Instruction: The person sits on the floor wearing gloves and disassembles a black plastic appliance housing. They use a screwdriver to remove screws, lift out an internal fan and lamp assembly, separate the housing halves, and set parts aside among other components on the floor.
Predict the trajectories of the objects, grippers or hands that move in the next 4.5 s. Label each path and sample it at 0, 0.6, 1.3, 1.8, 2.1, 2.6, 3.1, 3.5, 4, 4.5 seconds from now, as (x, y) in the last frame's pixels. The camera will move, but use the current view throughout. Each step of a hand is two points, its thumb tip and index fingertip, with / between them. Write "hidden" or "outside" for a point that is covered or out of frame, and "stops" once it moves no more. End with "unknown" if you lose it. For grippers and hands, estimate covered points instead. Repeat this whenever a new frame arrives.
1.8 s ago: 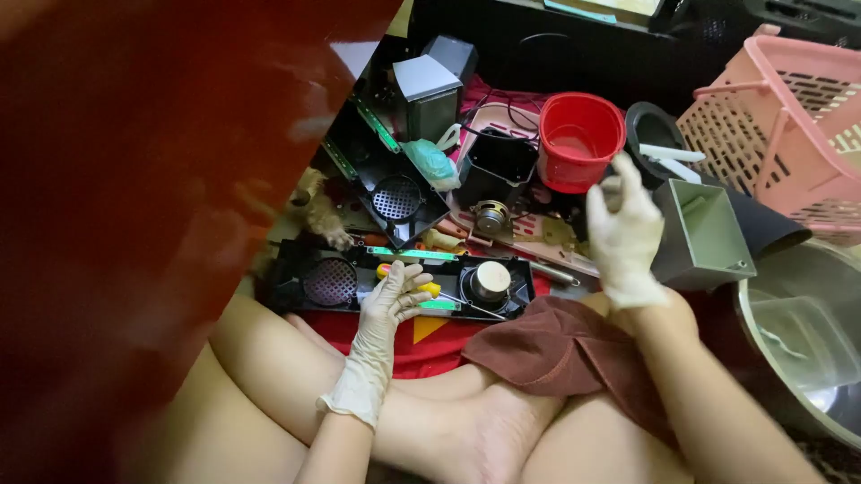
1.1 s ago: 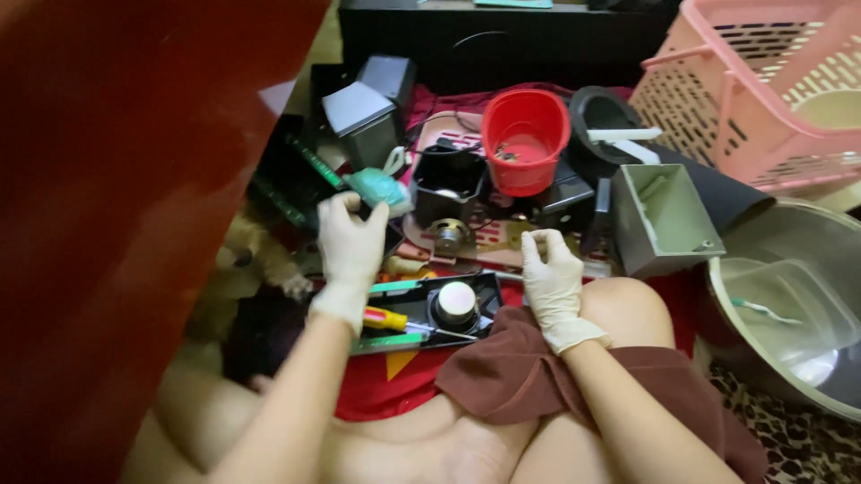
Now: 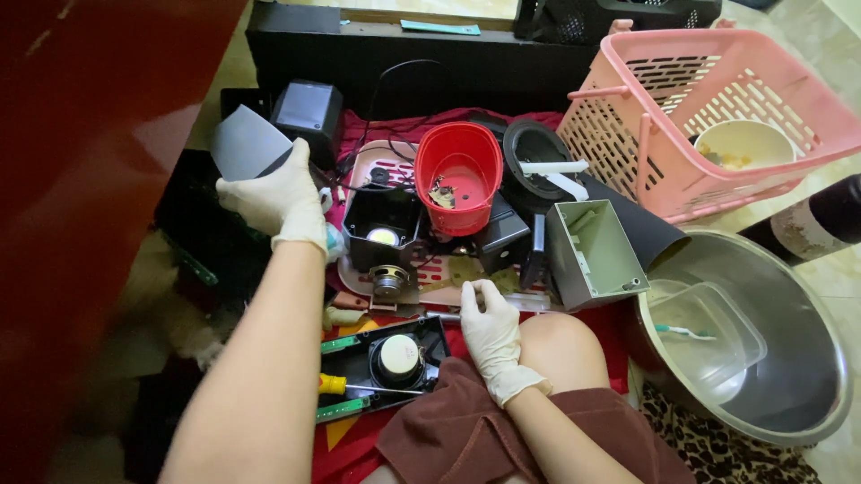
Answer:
gray speaker box: (256, 151) (274, 190) outside outside outside outside outside outside outside outside
yellow and red screwdriver: (338, 384) (338, 384) (338, 384) (338, 384) (297, 390) (310, 392) (399, 325) (476, 274) (467, 292) (467, 292)
long black housing half with speaker driver: (336, 375) (336, 375) (336, 375) (336, 375) (336, 375) (336, 375) (336, 375) (336, 375) (336, 375) (294, 348)
left hand: (304, 143)/(231, 170) (310, 184)/(224, 199) outside outside outside outside outside outside outside outside
right hand: (468, 290)/(466, 295) (477, 285)/(476, 291) (419, 318)/(429, 314) (326, 385)/(341, 373) (324, 421)/(329, 406) (325, 405)/(329, 394) (421, 334)/(425, 324) (490, 279)/(491, 274) (417, 339)/(433, 332) (428, 342)/(440, 320)

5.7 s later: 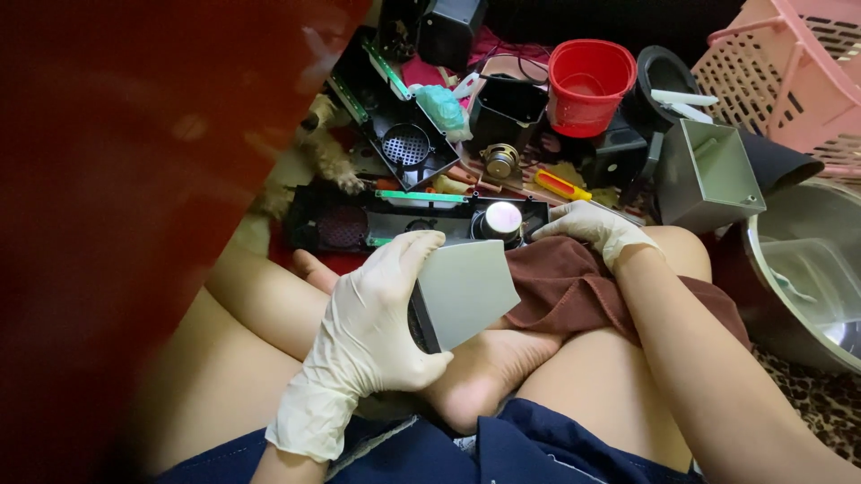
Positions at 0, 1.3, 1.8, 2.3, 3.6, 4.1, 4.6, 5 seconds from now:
gray speaker box: (460, 293) (466, 291) (453, 253) (446, 245) (446, 245) (446, 245) (433, 230) (536, 210)
long black housing half with speaker driver: (417, 221) (435, 205) (503, 145) (572, 132) (594, 127) (591, 129) (593, 112) (605, 90)
left hand: (444, 350)/(445, 237) (447, 348)/(453, 235) (443, 308)/(442, 208) (459, 204)/(430, 182) (518, 176)/(511, 174) (523, 152)/(521, 162) (446, 269)/(391, 197) (517, 242)/(514, 169)
right hand: (535, 236)/(538, 227) (558, 204)/(561, 183) (622, 180)/(629, 161) (631, 194)/(637, 180) (622, 206)/(626, 195) (621, 204)/(625, 192) (629, 196)/(637, 182) (637, 195)/(651, 191)

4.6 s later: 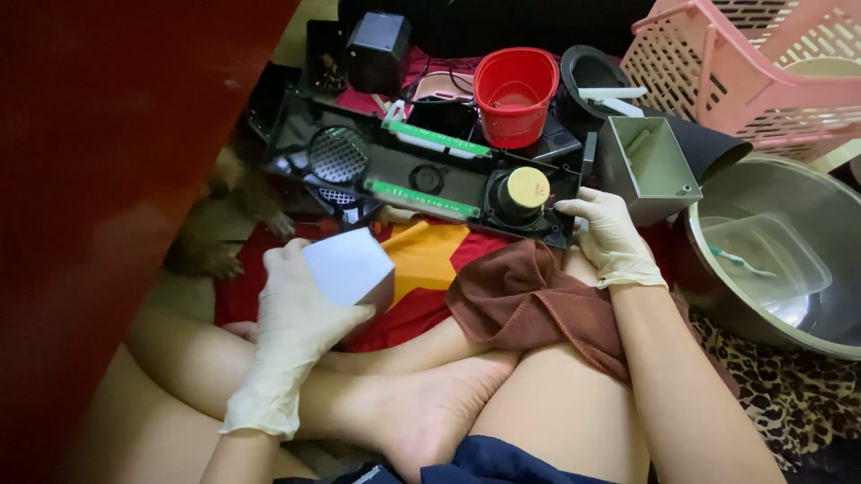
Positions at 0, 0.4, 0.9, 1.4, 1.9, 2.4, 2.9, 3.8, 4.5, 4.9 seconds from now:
gray speaker box: (352, 276) (452, 240) (461, 222) (510, 213) (544, 183) (405, 171) (367, 155) (357, 132) (373, 131) (437, 88)
long black housing half with speaker driver: (424, 173) (448, 139) (465, 130) (541, 111) (600, 90) (568, 140) (554, 195) (405, 263) (382, 285) (383, 287)
left hand: (371, 314)/(306, 248) (440, 274)/(424, 202) (464, 265)/(431, 195) (496, 245)/(496, 162) (541, 213)/(526, 139) (415, 203)/(372, 126) (384, 172)/(326, 120) (381, 161)/(314, 92) (392, 160)/(329, 92) (455, 106)/(397, 47)
right hand: (552, 204)/(559, 189) (565, 199)/(578, 193) (577, 195)/(589, 186) (662, 190)/(671, 176) (705, 194)/(716, 183) (683, 194)/(690, 179) (690, 204)/(677, 191) (512, 222)/(507, 216) (476, 241)/(494, 245) (475, 243)/(491, 245)

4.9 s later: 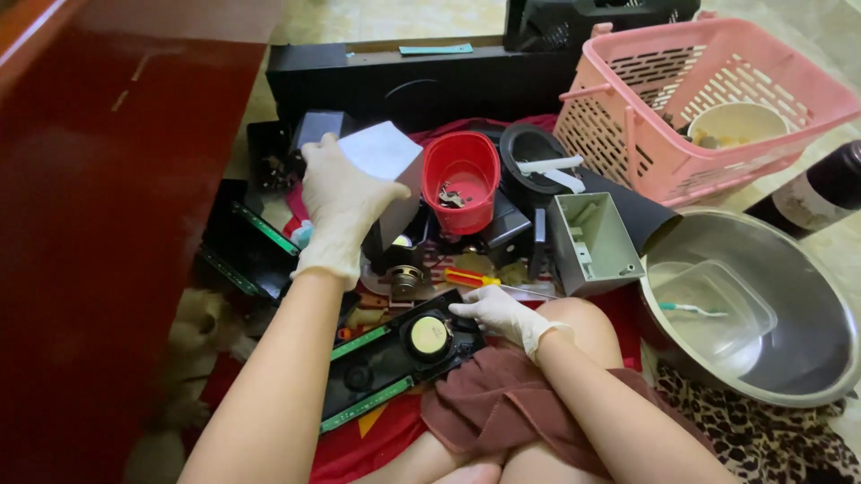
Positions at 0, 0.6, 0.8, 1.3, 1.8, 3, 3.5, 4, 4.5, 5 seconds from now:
gray speaker box: (386, 168) (386, 170) (363, 214) stops
yellow and red screwdriver: (490, 282) (490, 282) (490, 282) (490, 282) (467, 286) (459, 273) (474, 347) (474, 358) (466, 365) (460, 375)
long black housing half with speaker driver: (359, 375) (357, 373) (356, 370) (336, 376) stops
left hand: (405, 196)/(338, 145) (422, 178)/(319, 118) (399, 180)/(294, 125) (327, 419)/(310, 394) (346, 437)/(285, 373) (355, 380)/(338, 383) (363, 368)/(352, 370) (339, 382)/(331, 384) (314, 391)/(281, 375) (230, 369)/(161, 316)
right hand: (447, 307)/(464, 301) (449, 307)/(461, 306) (453, 299)/(459, 310) (442, 305)/(465, 306) (488, 268)/(499, 262) (480, 266)/(476, 248) (516, 302)/(501, 293) (503, 311)/(495, 304) (499, 310)/(493, 306) (501, 323)/(488, 314)

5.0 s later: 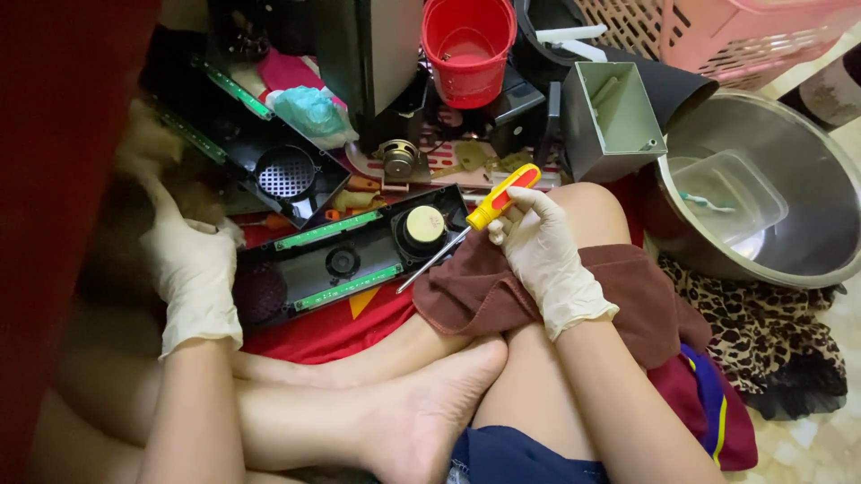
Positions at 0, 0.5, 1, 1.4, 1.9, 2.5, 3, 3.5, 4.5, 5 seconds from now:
yellow and red screwdriver: (484, 214) (482, 220) (450, 231) (454, 240) (450, 240) (458, 263) (457, 264) (499, 239) (461, 253) (439, 252)
left hand: (223, 234)/(142, 166) (302, 243)/(288, 243) (313, 264)/(340, 302) (326, 260)/(348, 304) (329, 260)/(351, 303) (371, 282)/(379, 313) (342, 272)/(378, 311) (325, 286)/(319, 271) (376, 293)/(364, 266) (313, 303)/(299, 260)
right hand: (518, 193)/(503, 186) (512, 195)/(500, 186) (486, 203)/(474, 193) (487, 212)/(472, 205) (482, 212)/(468, 206) (488, 231)/(476, 224) (490, 232)/(477, 231) (538, 222)/(534, 211) (474, 234)/(479, 230) (441, 238)/(453, 220)

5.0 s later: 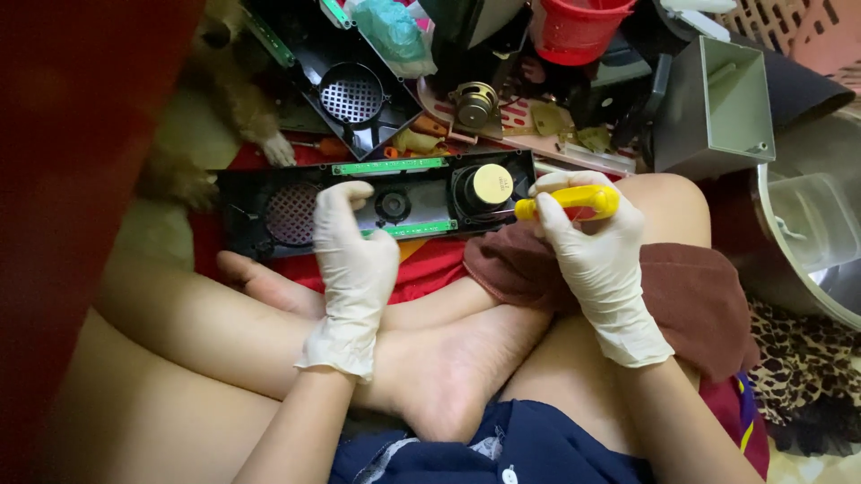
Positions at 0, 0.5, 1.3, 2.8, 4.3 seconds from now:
yellow and red screwdriver: (530, 208) (527, 182) (497, 175) (474, 177) (471, 176)
left hand: (374, 237)/(372, 189) (385, 217)/(382, 177) (491, 198)/(484, 185) (473, 195)/(474, 202) (472, 190)/(468, 205)
right hand: (538, 194)/(554, 177) (499, 169)/(525, 171) (489, 160)/(517, 151) (491, 192)/(489, 168) (474, 182)/(484, 156)

